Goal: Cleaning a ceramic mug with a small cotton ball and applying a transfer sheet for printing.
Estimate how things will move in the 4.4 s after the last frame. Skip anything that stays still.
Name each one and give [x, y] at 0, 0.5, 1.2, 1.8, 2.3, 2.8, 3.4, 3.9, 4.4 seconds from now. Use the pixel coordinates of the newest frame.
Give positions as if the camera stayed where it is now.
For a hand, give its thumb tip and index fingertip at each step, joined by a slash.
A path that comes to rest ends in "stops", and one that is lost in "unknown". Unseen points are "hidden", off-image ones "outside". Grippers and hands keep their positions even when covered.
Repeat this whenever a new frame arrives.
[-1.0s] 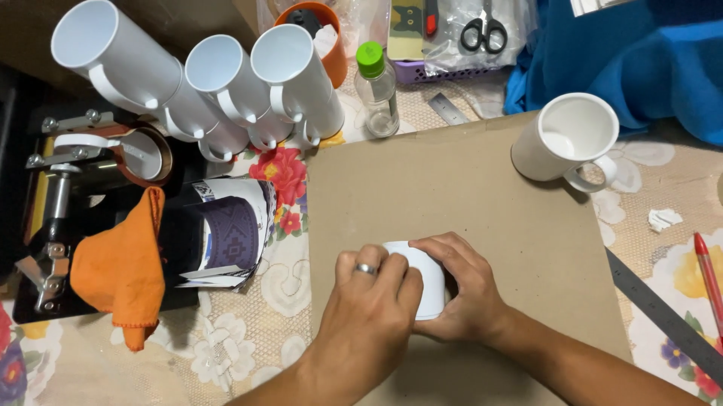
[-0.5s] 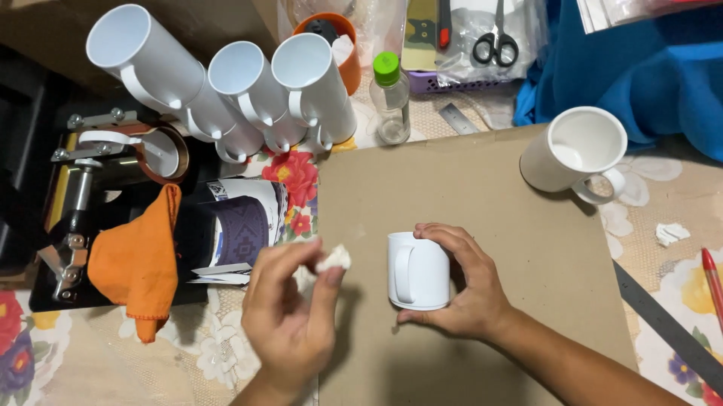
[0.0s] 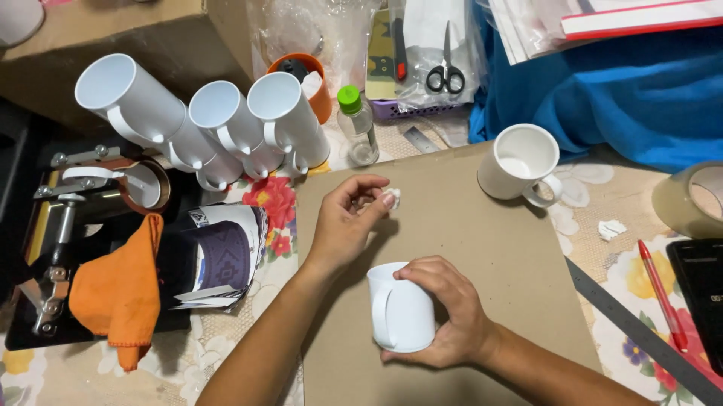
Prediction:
white ceramic mug: [401, 307] [417, 293] [413, 298] [414, 306] [408, 307] [413, 303] [411, 314] [410, 312] [418, 304]
small white cotton ball: [391, 198] [391, 282] [409, 307] [408, 298] [401, 290] [402, 291] [403, 292] [413, 315] [412, 328]
left hand: [391, 199]/[388, 185] [378, 289]/[385, 278] [383, 326]/[402, 306] [391, 310]/[403, 299] [404, 292]/[398, 291] [422, 324]/[425, 311] [405, 296]/[400, 299] [414, 327]/[409, 317] [405, 339]/[410, 330]
right hand: [383, 362]/[403, 275] [397, 342]/[416, 254] [391, 321]/[414, 269] [397, 321]/[412, 275] [399, 317]/[410, 279] [413, 314]/[417, 281] [410, 320]/[414, 285] [400, 330]/[410, 290] [406, 330]/[425, 275]

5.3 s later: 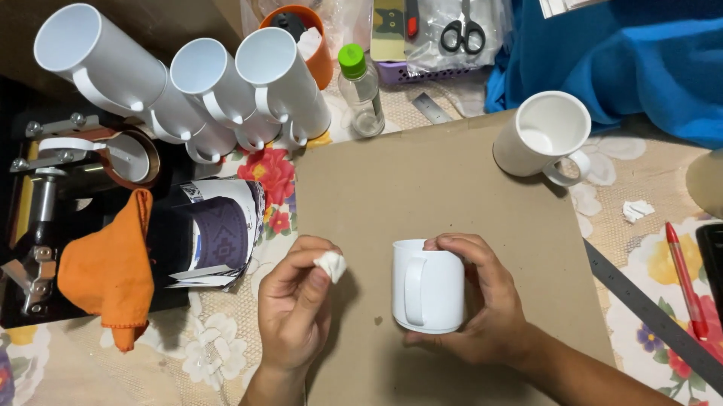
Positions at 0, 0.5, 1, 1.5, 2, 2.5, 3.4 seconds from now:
white ceramic mug: [428, 285] [429, 305] [426, 314] [422, 305] [419, 301] [411, 293] [188, 127]
small white cotton ball: [331, 265] [345, 302] [399, 299] [350, 387] [338, 318] [357, 359] [357, 359]
left hand: [321, 273]/[333, 261] [337, 309]/[348, 290] [387, 302]/[393, 287] [352, 384]/[360, 375] [336, 320]/[343, 313] [320, 309]/[331, 273] [205, 190]/[96, 144]
right hand: [410, 343]/[442, 244] [441, 376]/[449, 256] [446, 383]/[439, 262] [453, 373]/[438, 254] [447, 367]/[442, 253] [436, 359]/[428, 233] [403, 296]/[411, 248]

